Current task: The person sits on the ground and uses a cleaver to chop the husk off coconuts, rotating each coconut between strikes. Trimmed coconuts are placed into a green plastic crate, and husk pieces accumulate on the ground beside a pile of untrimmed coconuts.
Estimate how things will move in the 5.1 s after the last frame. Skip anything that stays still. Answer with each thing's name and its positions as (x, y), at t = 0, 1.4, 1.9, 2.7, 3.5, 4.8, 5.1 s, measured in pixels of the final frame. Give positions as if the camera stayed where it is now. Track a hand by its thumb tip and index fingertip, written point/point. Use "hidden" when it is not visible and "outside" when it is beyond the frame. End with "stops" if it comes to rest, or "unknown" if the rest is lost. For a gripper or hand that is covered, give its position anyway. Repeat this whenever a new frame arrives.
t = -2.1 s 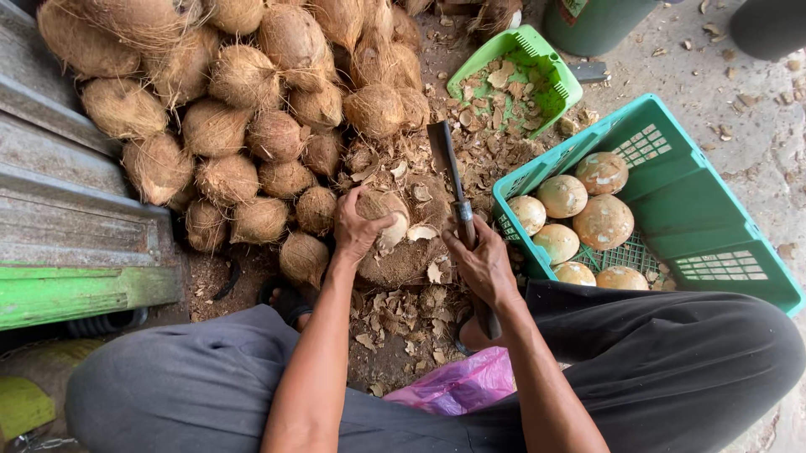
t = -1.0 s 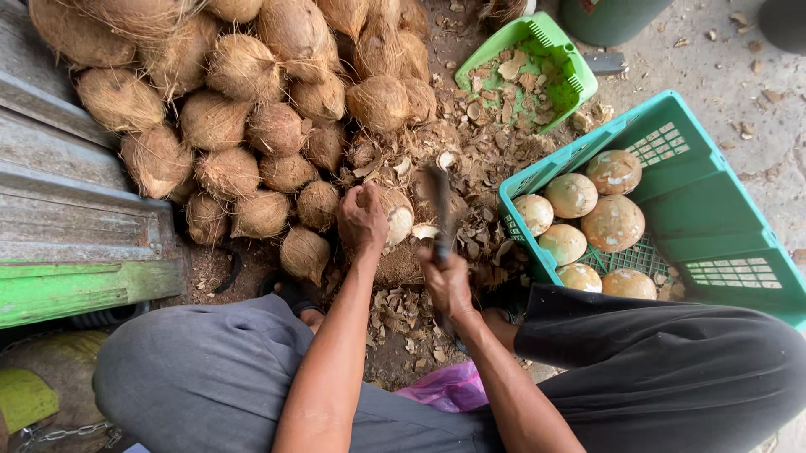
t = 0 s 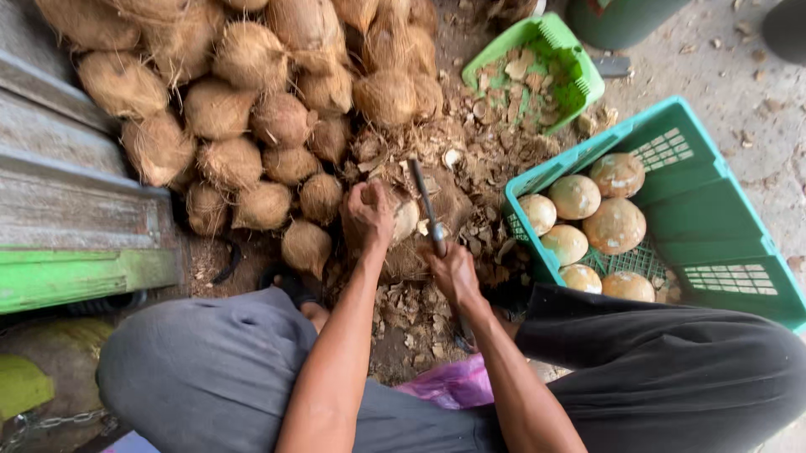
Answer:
left hand: (377, 181)/(377, 194) (367, 185)/(365, 190) (374, 189)/(367, 193) (364, 180)/(368, 188) (369, 186)/(363, 194) (385, 179)/(370, 184) (380, 187)/(356, 174)

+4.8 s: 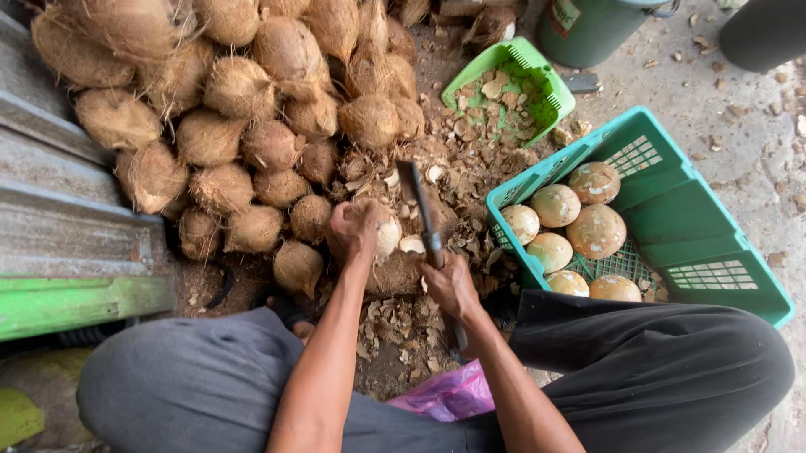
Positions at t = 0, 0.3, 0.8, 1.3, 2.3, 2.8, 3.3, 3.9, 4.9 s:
cleaver with a dark handle: (432, 239) (434, 246) (422, 260) (411, 254) (414, 257) (432, 247) (414, 258) (422, 258) (416, 248)
left hand: (374, 200)/(360, 206) (370, 207)/(346, 197) (355, 211)/(350, 209) (356, 212)/(351, 213) (360, 212)/(349, 212) (355, 213)/(347, 212) stops
right hand: (417, 261)/(428, 277) (415, 266)/(428, 281) (406, 267)/(418, 285) (400, 275)/(413, 292) (408, 268)/(416, 287) (416, 262)/(430, 284) (409, 272)/(415, 285) (404, 271)/(417, 289) (396, 266)/(409, 283)

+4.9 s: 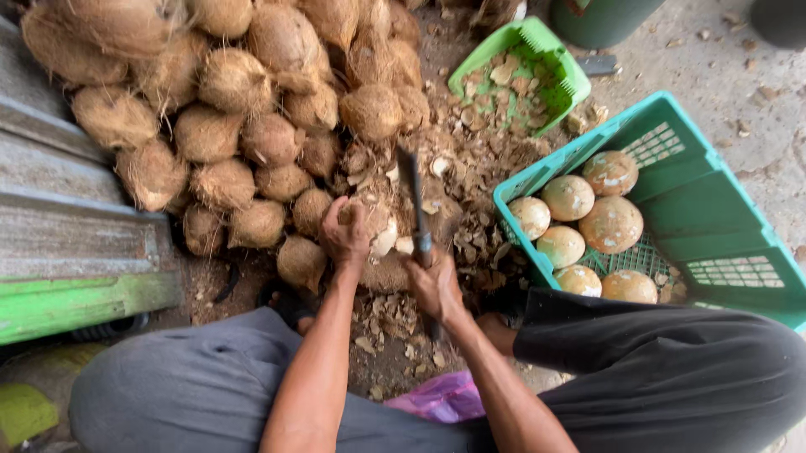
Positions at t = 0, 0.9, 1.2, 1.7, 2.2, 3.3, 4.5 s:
left hand: (356, 205)/(349, 203) (376, 192)/(371, 186) (371, 190)/(350, 190) (362, 198)/(353, 206) (367, 204)/(362, 209) (366, 205)/(352, 206) (357, 202)/(354, 200)
right hand: (402, 259)/(415, 276) (415, 261)/(425, 267) (413, 255)/(422, 261) (416, 261)/(425, 273) (414, 261)/(421, 276) (420, 272)/(431, 284) (425, 265)/(435, 277)

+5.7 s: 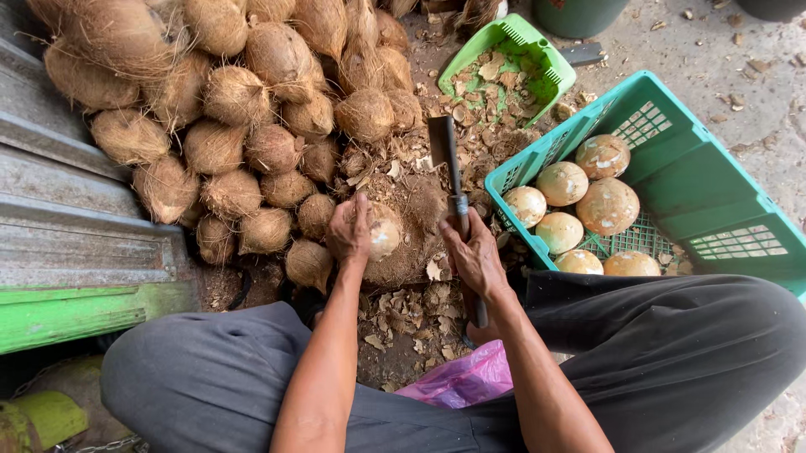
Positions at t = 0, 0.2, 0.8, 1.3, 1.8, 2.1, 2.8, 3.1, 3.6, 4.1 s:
cleaver with a dark handle: (458, 204) (431, 235) (423, 250) (428, 245) (426, 243) (427, 253) (441, 233) (438, 234) (442, 238) (437, 245)
left hand: (359, 194)/(353, 203) (354, 192)/(356, 210) (357, 204)/(363, 215) (354, 206)/(363, 219) (355, 212)/(360, 220) (354, 198)/(353, 209) (365, 200)/(356, 207) (366, 196)/(368, 206) stops
right hand: (446, 228)/(452, 234) (418, 252)/(429, 263) (414, 268)/(421, 277) (419, 261)/(429, 278) (420, 263)/(428, 277) (422, 267)/(430, 281) (425, 252)/(436, 264) (424, 254)/(437, 271) (432, 262)/(442, 275) (433, 264)/(441, 275)

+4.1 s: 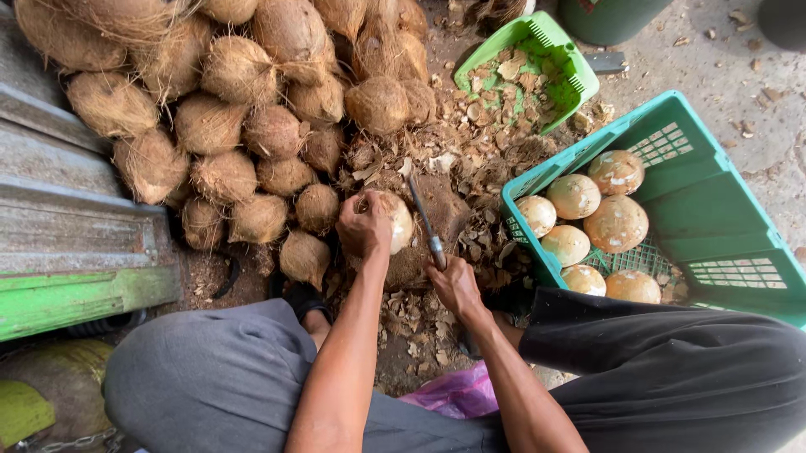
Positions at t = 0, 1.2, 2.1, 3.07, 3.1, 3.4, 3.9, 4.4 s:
cleaver with a dark handle: (435, 244) (440, 236) (433, 239) (421, 247) (422, 243) (439, 228) (450, 229) (420, 245)
right hand: (429, 262)/(435, 274) (430, 256)/(444, 273) (415, 256)/(433, 277) (411, 266)/(420, 270) (411, 265)/(421, 269) (422, 251)/(432, 257) (430, 249)/(437, 264) (415, 259)/(419, 267)

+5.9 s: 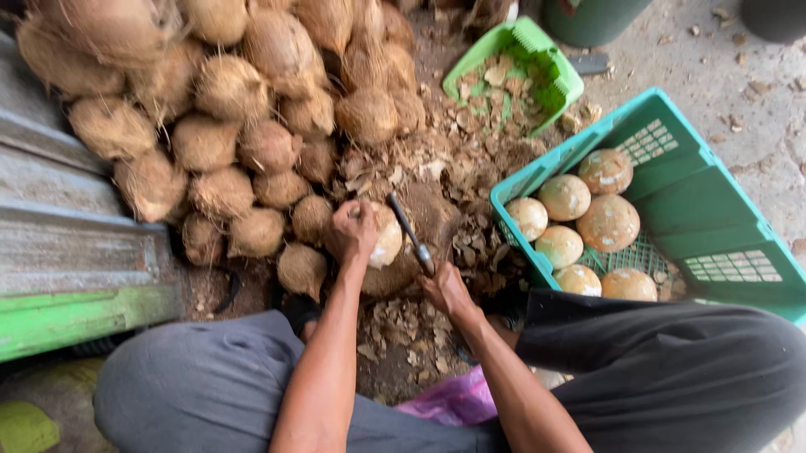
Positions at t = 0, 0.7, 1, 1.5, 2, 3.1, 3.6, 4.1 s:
left hand: (365, 196)/(365, 202) (357, 204)/(345, 214) (363, 200)/(351, 215) (358, 200)/(345, 214) (360, 203)/(347, 215) (360, 200)/(353, 212) (370, 210)/(356, 214) (364, 218)/(358, 223)
right hand: (411, 268)/(426, 279) (416, 265)/(423, 278) (420, 260)/(435, 278) (412, 263)/(429, 278) (417, 271)/(426, 283) (406, 269)/(427, 284) (421, 266)/(428, 281) (425, 261)/(436, 274)

